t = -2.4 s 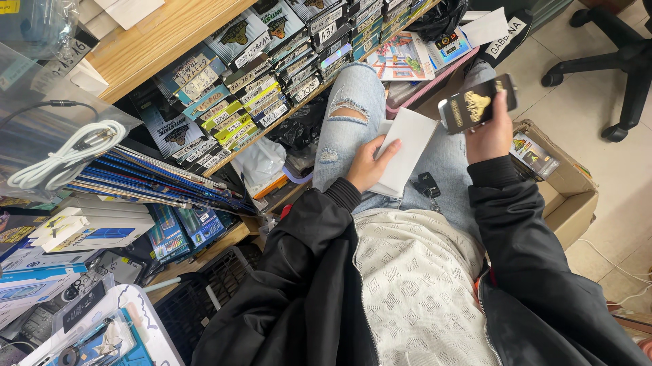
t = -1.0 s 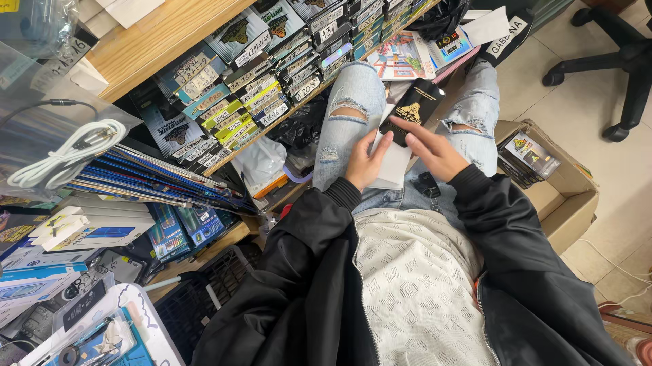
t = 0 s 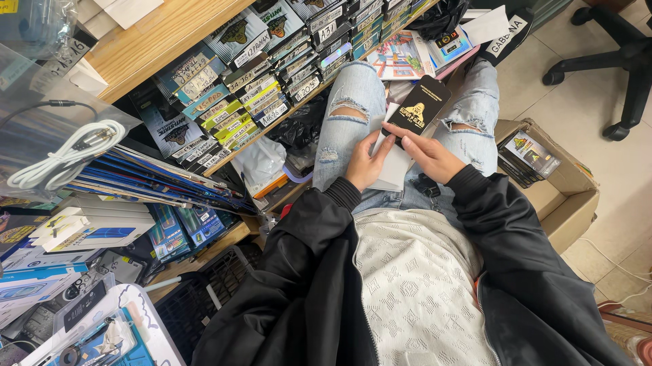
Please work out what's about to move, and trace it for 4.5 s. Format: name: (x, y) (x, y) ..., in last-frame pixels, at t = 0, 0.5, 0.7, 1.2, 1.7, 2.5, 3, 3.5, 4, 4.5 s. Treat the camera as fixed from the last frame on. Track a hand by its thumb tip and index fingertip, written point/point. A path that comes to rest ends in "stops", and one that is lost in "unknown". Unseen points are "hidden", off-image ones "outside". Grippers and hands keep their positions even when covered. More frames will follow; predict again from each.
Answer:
right hand: (405, 136)/(384, 123) (450, 106)/(441, 81) (445, 109)/(433, 86) (423, 123)/(401, 113) (427, 122)/(406, 108) (464, 99)/(457, 77) (459, 104)/(460, 73) (451, 106)/(447, 78) (419, 126)/(399, 140) (430, 117)/(409, 130)

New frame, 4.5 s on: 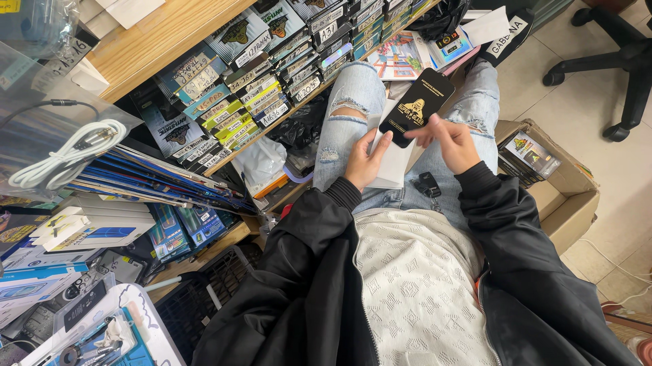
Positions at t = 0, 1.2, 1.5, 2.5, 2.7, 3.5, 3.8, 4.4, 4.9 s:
black screen protector with gold logo: (417, 108) (420, 115) (419, 112) (425, 115) (426, 118) (459, 92) (440, 100) (433, 111) (431, 114)
white translucent sleeve: (395, 158) (398, 160) (396, 160) (397, 159) (395, 163) (404, 172) (405, 172) (399, 170) (399, 170)
stack of white sleeves: (382, 183) (383, 186) (383, 185) (383, 186) (381, 187) (391, 128) (388, 127) stops
left hand: (395, 132)/(396, 140) (399, 137)/(399, 146) (398, 134)/(398, 145) (406, 140)/(403, 144) (399, 134)/(401, 140) (401, 141)/(397, 147) (401, 141)/(397, 147) (394, 138)/(395, 147) (395, 138)/(395, 147)
right hand: (430, 118)/(409, 131) (448, 108)/(443, 81) (434, 116)/(422, 91) (436, 112)/(436, 102) (434, 114)/(434, 104) (472, 96)/(472, 93) (453, 101)/(456, 95) (444, 108)/(446, 98) (442, 113)/(440, 109)

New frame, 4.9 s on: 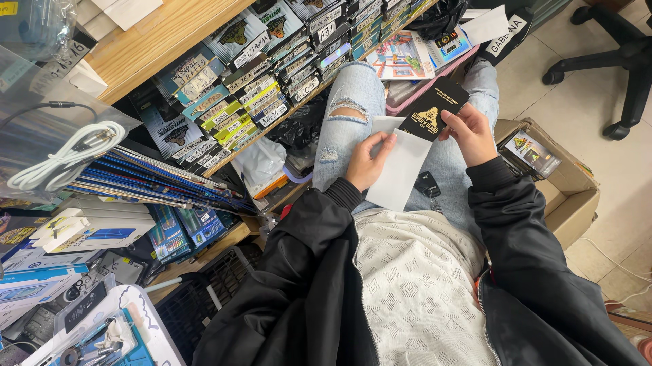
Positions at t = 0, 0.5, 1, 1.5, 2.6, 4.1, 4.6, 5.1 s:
black screen protector with gold logo: (430, 114) (419, 123) (415, 128) (407, 130) hidden hidden hidden hidden
white translucent sleeve: (398, 170) (398, 170) (397, 169) (395, 169) (414, 151) (519, 213) (523, 203) (523, 203)
stack of white sleeves: (384, 126) (383, 125) (382, 124) (380, 124) (382, 151) (386, 154) (386, 153) (393, 157)
left hand: (394, 138)/(395, 147) (395, 137)/(394, 147) (393, 138)/(392, 147) (390, 134)/(390, 146) (400, 141)/(394, 142) (393, 138)/(394, 146) (385, 142)/(394, 130) (402, 147)/(391, 118)
right hand: (441, 113)/(439, 109) (431, 120)/(435, 98) (431, 123)/(434, 101) (419, 141)/(419, 122) (424, 127)/(426, 115) (534, 223)/(535, 232) (558, 178)/(546, 169) (410, 120)/(411, 112)

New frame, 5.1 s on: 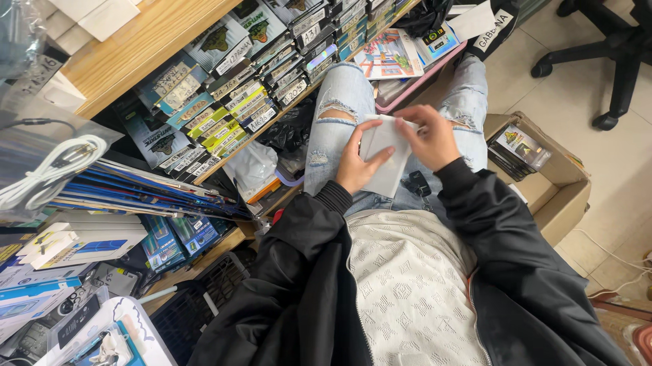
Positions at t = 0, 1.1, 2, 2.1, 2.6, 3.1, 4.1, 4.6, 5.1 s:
stack of white sleeves: (383, 157) (384, 155) (380, 143) (380, 143) (379, 143) (379, 143) (380, 139) (378, 134) (378, 186)
white translucent sleeve: (386, 155) (388, 153) (398, 160) (396, 160) (396, 159) (396, 159) (402, 155) (400, 151) (395, 143)
black screen protector with gold logo: hidden hidden hidden hidden hidden hidden (428, 117) (432, 109) (468, 98)
left hand: (392, 146)/(379, 117) (392, 144)/(373, 114) (401, 158)/(394, 135) (401, 157)/(394, 135) (400, 155)/(392, 134) (400, 155)/(392, 134) (400, 157)/(392, 152) (396, 148)/(388, 148) (387, 137)/(385, 144)
right hand: (399, 118)/(400, 110) (407, 120)/(407, 118) (421, 111)/(420, 125) (417, 115)/(418, 127) (420, 114)/(416, 120) (419, 120)/(414, 128) (436, 105)/(433, 112) (434, 105)/(434, 116) (497, 86)/(487, 94)

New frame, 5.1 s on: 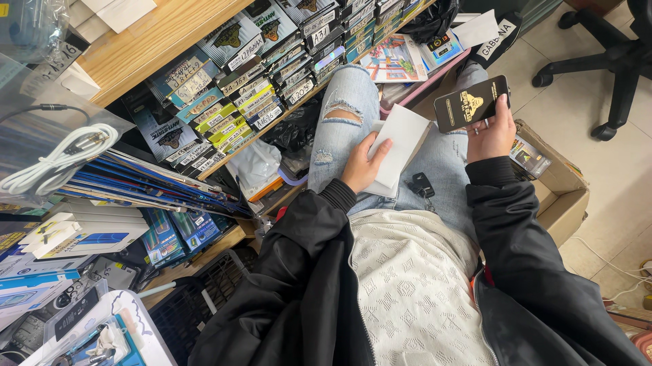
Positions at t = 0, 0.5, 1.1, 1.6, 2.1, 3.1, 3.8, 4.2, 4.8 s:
white translucent sleeve: (399, 145) (394, 163) (391, 161) stops
black screen protector with gold logo: (472, 104) (423, 123) (415, 120) (414, 119) (412, 118) (413, 116) (410, 114) (414, 119) (410, 114)
right hand: (500, 92)/(490, 100) (445, 107)/(441, 115) (426, 118)/(429, 88) (416, 127)/(404, 104) (404, 137)/(391, 121) (404, 139)/(388, 124) (402, 138)/(382, 131) (451, 108)/(435, 89) (411, 132)/(391, 139)

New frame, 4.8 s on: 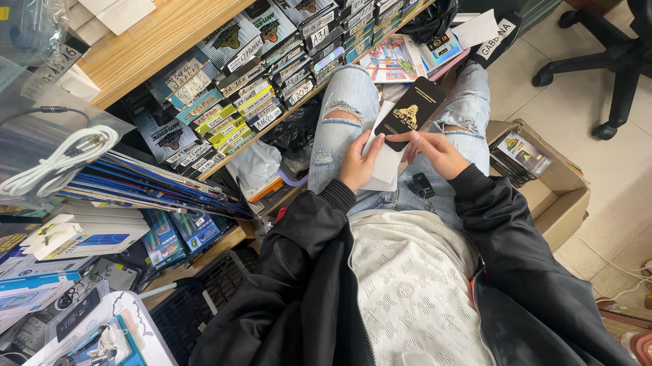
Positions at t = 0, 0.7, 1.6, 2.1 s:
right hand: (411, 132)/(391, 139) (415, 128)/(395, 133) (426, 121)/(405, 120) (437, 110)/(416, 126)

